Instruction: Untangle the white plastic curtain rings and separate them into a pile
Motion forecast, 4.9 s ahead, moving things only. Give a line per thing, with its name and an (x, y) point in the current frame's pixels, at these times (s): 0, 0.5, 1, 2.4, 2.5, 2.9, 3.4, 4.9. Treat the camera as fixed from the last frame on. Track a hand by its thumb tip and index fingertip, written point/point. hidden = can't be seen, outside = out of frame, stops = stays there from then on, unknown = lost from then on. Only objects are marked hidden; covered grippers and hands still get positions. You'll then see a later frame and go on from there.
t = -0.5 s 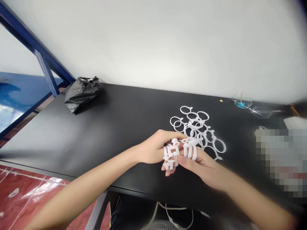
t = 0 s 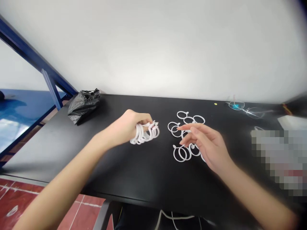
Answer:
bunch of white curtain rings: (145, 133) (141, 121) stops
bunch of white curtain rings: (190, 134) (190, 134) (190, 134) (193, 135) (194, 135) (193, 147) (190, 149) (188, 145)
left hand: (149, 129)/(152, 131) (137, 120)/(138, 114) (167, 132)/(170, 128) (159, 137)/(171, 137) (160, 136)/(170, 135) (161, 139)/(168, 137) (155, 136)/(165, 137) (174, 130)/(175, 126)
right hand: (190, 128)/(182, 130) (195, 122)/(190, 125) (194, 146)/(191, 142) (190, 139)/(193, 138) (191, 137)/(195, 137) (193, 149)/(191, 149) (193, 152)/(188, 151) (189, 146)/(187, 143)

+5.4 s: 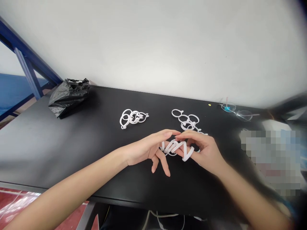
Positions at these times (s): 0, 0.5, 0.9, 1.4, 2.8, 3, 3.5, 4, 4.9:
bunch of white curtain rings: (177, 148) (172, 144) (173, 143) (170, 140) (184, 153) (185, 155) (185, 157) (194, 144) (177, 152)
left hand: (174, 131)/(185, 135) (164, 121)/(184, 128) (164, 121)/(184, 124) (157, 115)/(186, 126) (195, 215)/(205, 180) (197, 218)/(204, 182) (199, 224)/(202, 189) (184, 163)/(183, 154) (191, 164)/(193, 175)
right hand: (176, 150)/(176, 141) (187, 142)/(185, 139) (181, 149)/(181, 137) (181, 154)/(178, 151) (182, 149)/(175, 141) (179, 147)/(179, 145) (178, 152)/(168, 151) (195, 128)/(185, 132) (176, 148)/(163, 141)

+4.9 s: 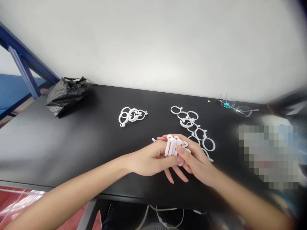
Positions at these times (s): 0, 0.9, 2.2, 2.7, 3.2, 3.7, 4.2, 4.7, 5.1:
bunch of white curtain rings: (177, 148) (175, 154) (177, 154) (172, 154) (171, 156) (170, 158) (172, 154) (170, 153) (174, 156)
left hand: (190, 159)/(192, 170) (185, 165)/(180, 183) (170, 159)/(177, 152) (171, 153)/(177, 146) (171, 149)/(169, 148) (173, 155)/(178, 153) (168, 150)/(179, 146) (168, 151)/(157, 151) (168, 154)/(173, 151)
right hand: (175, 144)/(162, 138) (188, 176)/(171, 146) (175, 182)/(176, 165) (171, 162)/(167, 168) (169, 153)/(165, 171) (173, 169)/(165, 177) (164, 170)/(165, 168) (167, 161)/(169, 176) (169, 165)/(167, 179)

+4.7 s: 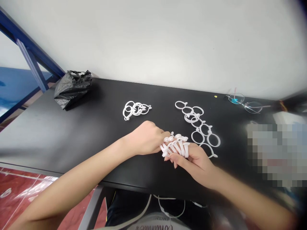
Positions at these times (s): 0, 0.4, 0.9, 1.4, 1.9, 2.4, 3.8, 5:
bunch of white curtain rings: (175, 147) (178, 150) (174, 139) (127, 107) (126, 114) stops
bunch of white curtain rings: (192, 114) (192, 114) (192, 114) (192, 114) (192, 114) (192, 114) (174, 133) (182, 142)
left hand: (172, 145)/(161, 145) (172, 147)/(177, 146) (169, 138)/(170, 138) (128, 108)/(132, 106) (126, 101)/(125, 91) (171, 143)/(168, 131) (169, 128)/(171, 129) (173, 121)/(179, 125)
right hand: (171, 154)/(173, 169) (174, 158)/(171, 171) (184, 143)/(175, 141) (200, 121)/(195, 123) (200, 118)/(197, 125) (199, 119)/(199, 113) (186, 130)/(192, 129) (191, 140)/(204, 140)

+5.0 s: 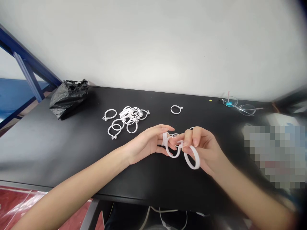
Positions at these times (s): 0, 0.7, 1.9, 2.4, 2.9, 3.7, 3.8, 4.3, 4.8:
bunch of white curtain rings: (178, 148) (171, 137) (172, 136) (167, 140) (166, 138) (180, 154) (179, 152) (178, 152) (172, 149)
left hand: (168, 128)/(175, 131) (169, 134)/(175, 121) (164, 125)/(171, 125) (172, 133)/(174, 129) (176, 145)/(180, 138) (182, 171)/(193, 180) (184, 174)/(196, 183) (179, 182)/(182, 179) (166, 150)/(176, 136)
right hand: (186, 148)/(199, 147) (182, 133)/(175, 128) (182, 134)/(180, 135) (176, 140)/(175, 142) (179, 137)/(173, 132) (171, 146)/(161, 145) (170, 145)/(160, 144) (183, 168)/(173, 147) (168, 169)/(171, 157)

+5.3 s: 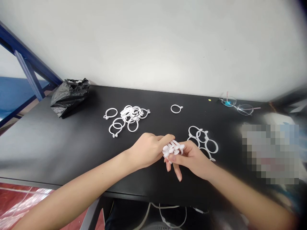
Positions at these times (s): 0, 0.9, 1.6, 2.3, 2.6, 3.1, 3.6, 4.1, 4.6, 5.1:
bunch of white curtain rings: (173, 149) (166, 149) (114, 114) (105, 117) stops
white curtain ring: (176, 109) (176, 109) (176, 109) (176, 109) (176, 109) (175, 119) (180, 124) (184, 128) (184, 133) (178, 124)
pair of white curtain rings: (198, 134) (198, 134) (198, 134) (198, 134) (198, 134) (185, 127) (184, 129) (186, 132) (185, 135) (179, 127)
small bunch of white curtain rings: (203, 149) (203, 149) (203, 149) (203, 149) (203, 149) (203, 149) (203, 149) (195, 146) (208, 160) (201, 134)
left hand: (170, 148)/(170, 143) (167, 145)/(173, 148) (111, 114)/(109, 119) (138, 102)/(136, 101) (173, 116)/(176, 109) (170, 116)/(173, 119) (184, 121)/(183, 123) (189, 128)/(185, 125) (184, 129)/(186, 128) (184, 126)/(179, 118)
right hand: (166, 158)/(167, 164) (167, 169)/(166, 169) (179, 137)/(175, 136) (194, 122)/(194, 122) (210, 142)/(210, 132) (192, 128)/(190, 130) (207, 136)/(200, 129) (195, 144)/(195, 140) (213, 157)/(208, 153) (197, 130)/(196, 132)

